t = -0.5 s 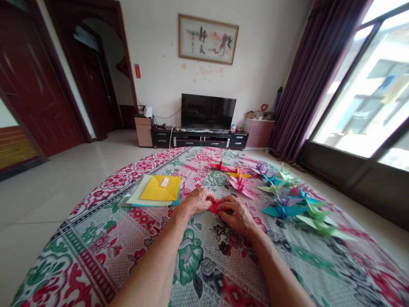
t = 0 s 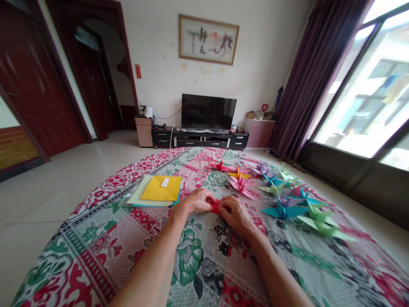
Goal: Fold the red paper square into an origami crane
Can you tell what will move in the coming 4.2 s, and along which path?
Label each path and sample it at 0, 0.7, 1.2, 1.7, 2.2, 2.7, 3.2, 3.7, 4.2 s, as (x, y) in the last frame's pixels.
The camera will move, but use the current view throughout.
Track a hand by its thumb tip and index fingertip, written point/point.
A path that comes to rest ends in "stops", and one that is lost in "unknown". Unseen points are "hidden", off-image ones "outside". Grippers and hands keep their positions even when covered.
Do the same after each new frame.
left hand: (211, 208)/(215, 205) (212, 209)/(216, 209) (214, 207)/(213, 211) (213, 208)/(212, 212) (211, 206)/(211, 209) (212, 207)/(209, 212) (208, 206)/(207, 211) (202, 205)/(201, 209) (203, 206)/(202, 208)
right hand: (220, 207)/(218, 212) (221, 211)/(216, 211) (227, 211)/(219, 210) (235, 211)/(224, 210) (236, 210)/(225, 210) (231, 210)/(222, 211) (219, 205)/(220, 210) stops

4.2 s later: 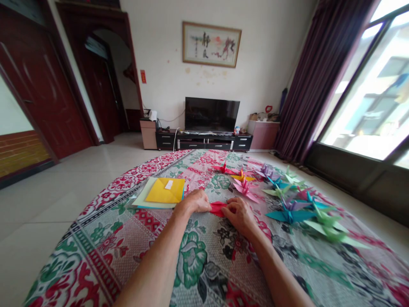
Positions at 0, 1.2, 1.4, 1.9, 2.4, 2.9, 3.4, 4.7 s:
right hand: (224, 207)/(225, 214) (224, 207)/(225, 214) (223, 207)/(225, 214) (222, 207)/(225, 213) (224, 207)/(226, 214) (226, 208)/(227, 212) (225, 209)/(228, 213) (227, 209)/(226, 204)

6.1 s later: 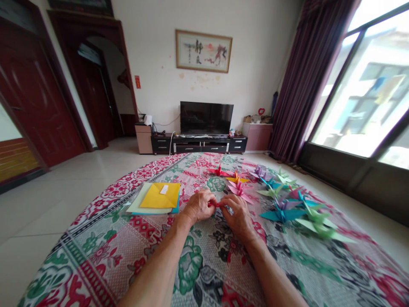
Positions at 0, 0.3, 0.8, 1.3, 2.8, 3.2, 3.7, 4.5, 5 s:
red folded origami paper: (217, 205) (218, 209) stops
left hand: (212, 205)/(216, 207) (212, 214)/(215, 214) (213, 212)/(214, 216) (213, 210)/(211, 215) (214, 209)/(216, 208) (219, 211)/(217, 209) stops
right hand: (222, 206)/(219, 206) (225, 216)/(221, 215) (224, 213)/(221, 216) (223, 210)/(222, 215) (224, 209)/(223, 215) (223, 209)/(223, 215) (233, 204)/(229, 213) (225, 210)/(226, 216) (225, 212)/(225, 214)

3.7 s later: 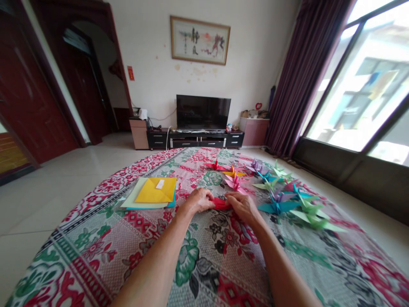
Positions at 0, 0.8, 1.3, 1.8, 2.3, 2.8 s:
right hand: (229, 198)/(225, 206) (221, 204)/(222, 210) (222, 205)/(222, 207) stops

